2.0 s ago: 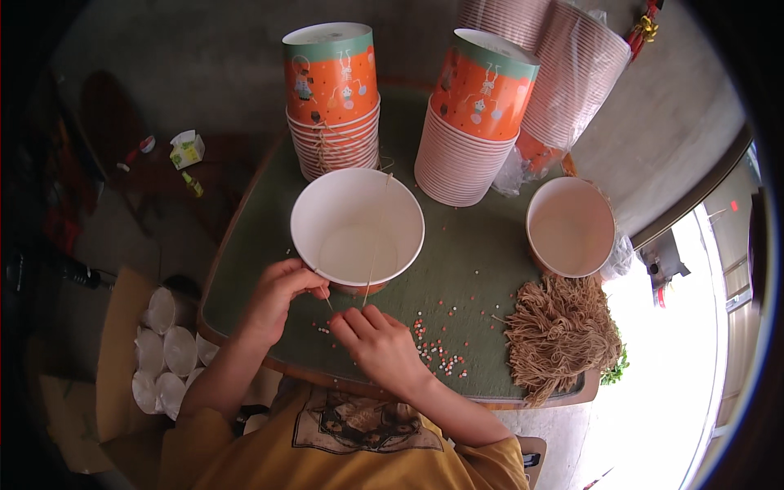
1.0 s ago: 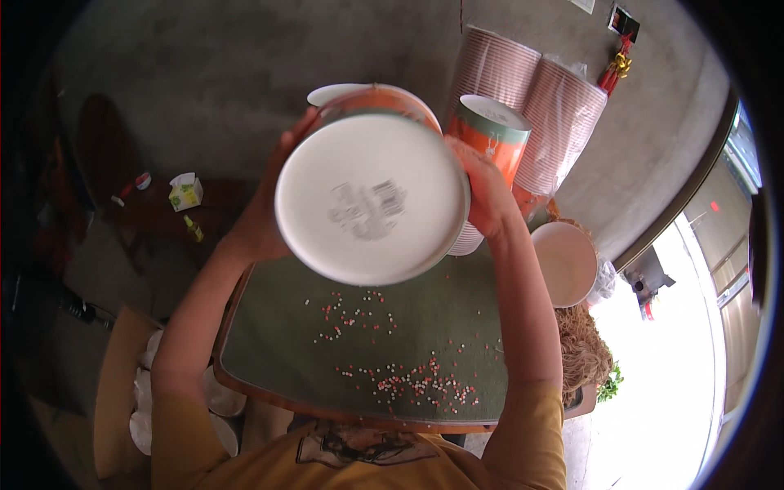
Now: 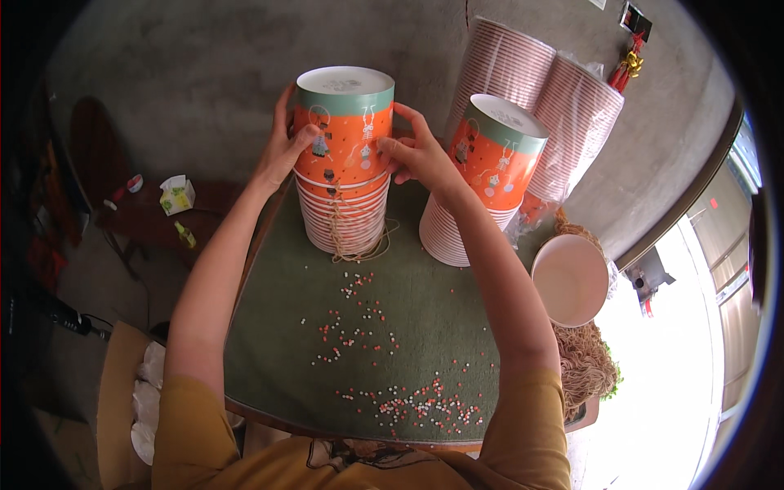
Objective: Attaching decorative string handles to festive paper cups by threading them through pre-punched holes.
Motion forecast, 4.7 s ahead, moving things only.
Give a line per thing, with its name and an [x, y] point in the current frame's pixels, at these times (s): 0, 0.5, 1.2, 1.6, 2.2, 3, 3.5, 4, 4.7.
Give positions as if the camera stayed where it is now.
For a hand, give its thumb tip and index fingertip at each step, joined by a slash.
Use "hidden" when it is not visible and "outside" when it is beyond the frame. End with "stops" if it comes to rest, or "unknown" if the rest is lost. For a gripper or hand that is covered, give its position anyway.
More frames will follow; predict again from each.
orange paper cup with white interior: [570, 281] [570, 281] [570, 281] [542, 279] [440, 313] [404, 307] [403, 292] [398, 311] [394, 313]
strand of brown twine: hidden hidden hidden hidden hidden [481, 371] [492, 375] [480, 374] [468, 381]
left hand: [317, 128]/[291, 85] [281, 135]/[301, 121] [251, 168]/[262, 150] [410, 292]/[430, 256] [391, 339]/[416, 331] [358, 322]/[367, 301] [337, 302]/[344, 292] [356, 326]/[383, 307] [376, 319]/[386, 306]
right hand: [377, 140]/[396, 112] [369, 177]/[393, 151] [439, 236]/[458, 206] [523, 319]/[525, 318] [507, 369]/[510, 363] [421, 342]/[429, 337] [441, 314]/[447, 312] [422, 340]/[427, 338] [402, 356]/[410, 354]

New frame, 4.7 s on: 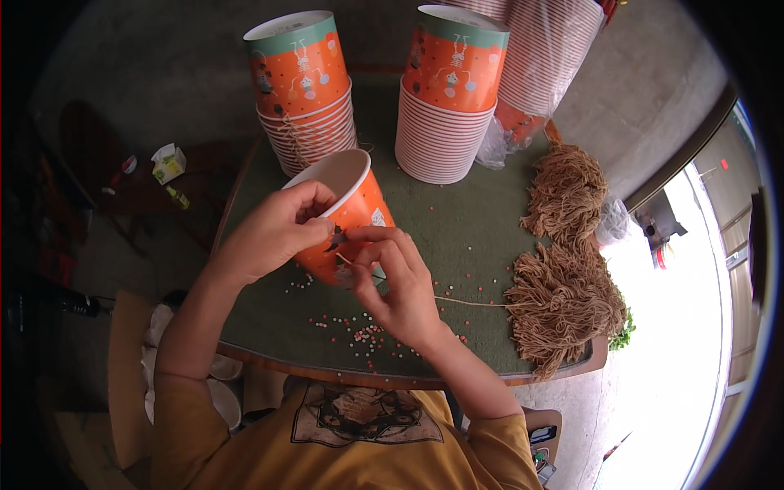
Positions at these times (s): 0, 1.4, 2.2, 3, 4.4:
orange paper cup with white interior: [341, 216] [341, 222] [351, 226] [366, 235] [366, 235]
strand of brown twine: [437, 298] [461, 295] [478, 308] [444, 244] [459, 275]
left hand: [327, 228]/[340, 214] [359, 257]/[373, 239] [377, 239]/[374, 237] [420, 256]/[419, 255] [427, 262]/[423, 273]
right hand: [360, 269]/[366, 264] [386, 259]/[393, 255] [410, 253]/[419, 248] [448, 219]/[441, 221] [475, 247]/[450, 246]

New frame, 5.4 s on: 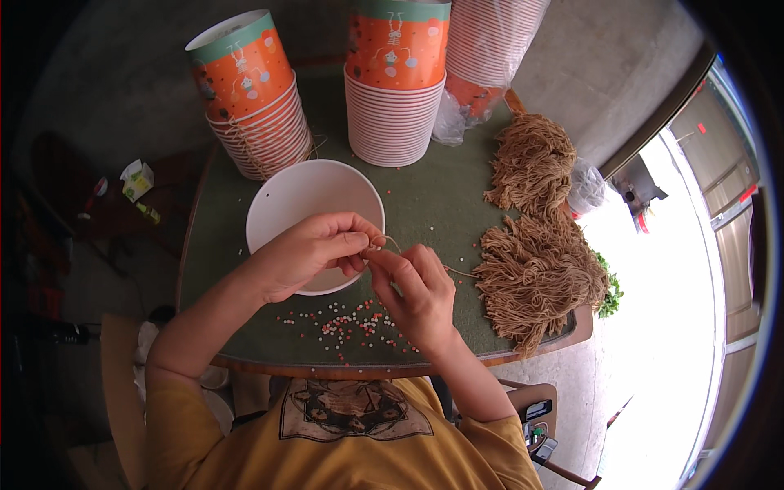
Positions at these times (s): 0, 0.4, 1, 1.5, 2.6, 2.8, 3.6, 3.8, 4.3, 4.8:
left hand: [365, 239]/[378, 245] [365, 243]/[376, 244] [356, 252]/[371, 228] [356, 256]/[366, 241] [354, 257]/[358, 247] [352, 254]/[356, 246] [357, 251]/[357, 237] [357, 251]/[357, 237] [354, 271]/[357, 241] [357, 256]/[360, 248]
right hand: [379, 271]/[374, 253] [384, 274]/[374, 255] [373, 255]/[383, 250] [376, 258]/[384, 251] [365, 265]/[379, 258] [362, 265]/[377, 258] [371, 251]/[376, 253] [372, 251]/[377, 253] [374, 254]/[382, 252] [370, 260]/[380, 256]

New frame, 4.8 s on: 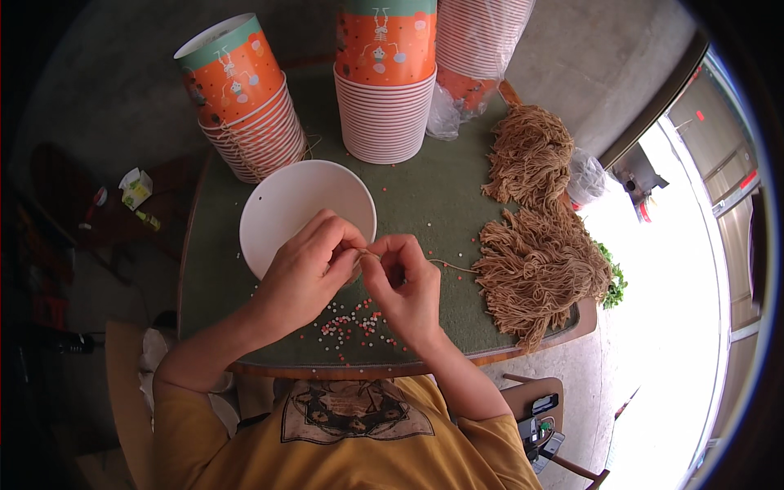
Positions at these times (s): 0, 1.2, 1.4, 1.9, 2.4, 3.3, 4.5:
strand of brown twine: [430, 260] [381, 234] [392, 241] [392, 243] [432, 259] [428, 262] [395, 244]
left hand: [352, 255]/[354, 247] [358, 239]/[362, 240] [367, 249]/[372, 246] [372, 244]/[374, 252] [374, 247]/[376, 250] [363, 252]/[367, 244] [368, 260]/[382, 227]
right hand: [366, 259]/[376, 255] [376, 263]/[385, 259] [374, 242]/[381, 236] [389, 266]/[394, 257] [372, 273]/[378, 270] [377, 274]/[369, 256] [393, 249]/[408, 231]

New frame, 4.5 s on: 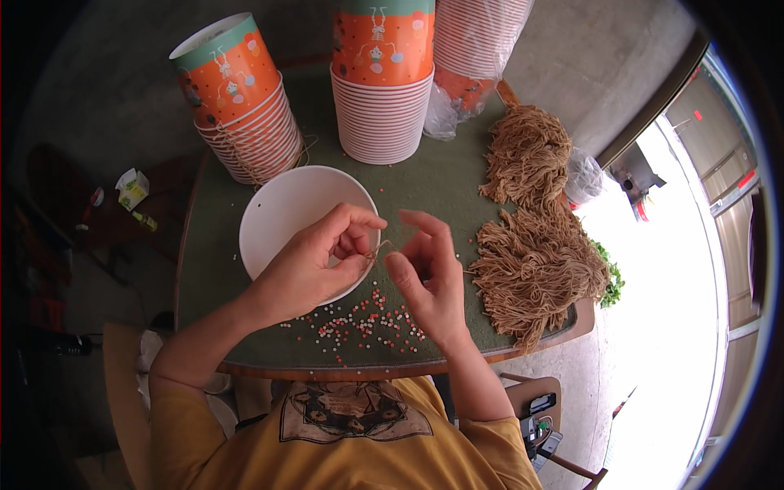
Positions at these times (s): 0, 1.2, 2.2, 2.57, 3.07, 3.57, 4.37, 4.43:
strand of brown twine: [392, 246] [428, 264] [429, 264] [429, 264] [434, 264] [435, 263] [443, 265] [442, 265]
left hand: [366, 262]/[380, 229] [355, 260]/[355, 252] [351, 258]/[350, 250] [358, 259]/[357, 251] [363, 258]/[359, 249] [362, 253]/[360, 242] stops
right hand: [390, 252]/[406, 233] [368, 276]/[376, 270] [366, 270]/[378, 266] [365, 271]/[378, 265] [375, 260]/[380, 262] [374, 265]/[387, 255] [376, 255]/[377, 255] [379, 253]/[376, 256]

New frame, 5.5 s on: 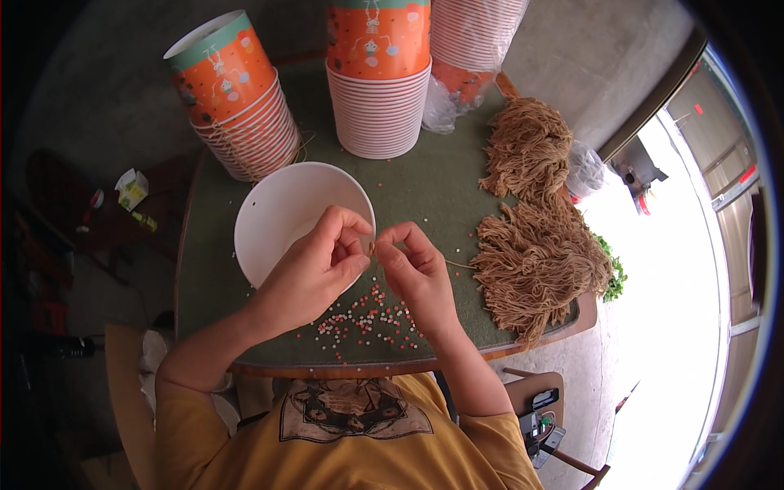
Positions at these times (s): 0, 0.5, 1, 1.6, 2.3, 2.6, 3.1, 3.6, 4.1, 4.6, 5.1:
orange paper cup with white interior: [305, 232] [305, 232] [306, 218] [322, 221] [334, 210] [319, 213] [319, 212] [325, 207] [313, 204] [273, 245] [273, 245]
strand of brown twine: [442, 260] [426, 260] [407, 300] [405, 326] [397, 329] [401, 326] [397, 328] [393, 328] [383, 301] [379, 236] [360, 252]
left hand: [364, 262]/[362, 239] [345, 254]/[347, 250] [336, 263]/[342, 252] [332, 310]/[340, 312] [318, 278]/[326, 277] [316, 287]/[327, 294] [309, 282]/[314, 283] [292, 264]/[306, 264] [352, 269]/[341, 229] [213, 224]/[211, 221] [363, 330]/[355, 340]
right hand: [382, 245]/[379, 249] [370, 273]/[371, 275] [339, 295]/[342, 300] [342, 338]/[334, 342] [332, 341]/[333, 340] [333, 330]/[337, 331] [327, 337]/[331, 338] [320, 332]/[323, 330] [463, 324]/[446, 310] [436, 211]/[424, 222] [390, 256]/[379, 253]

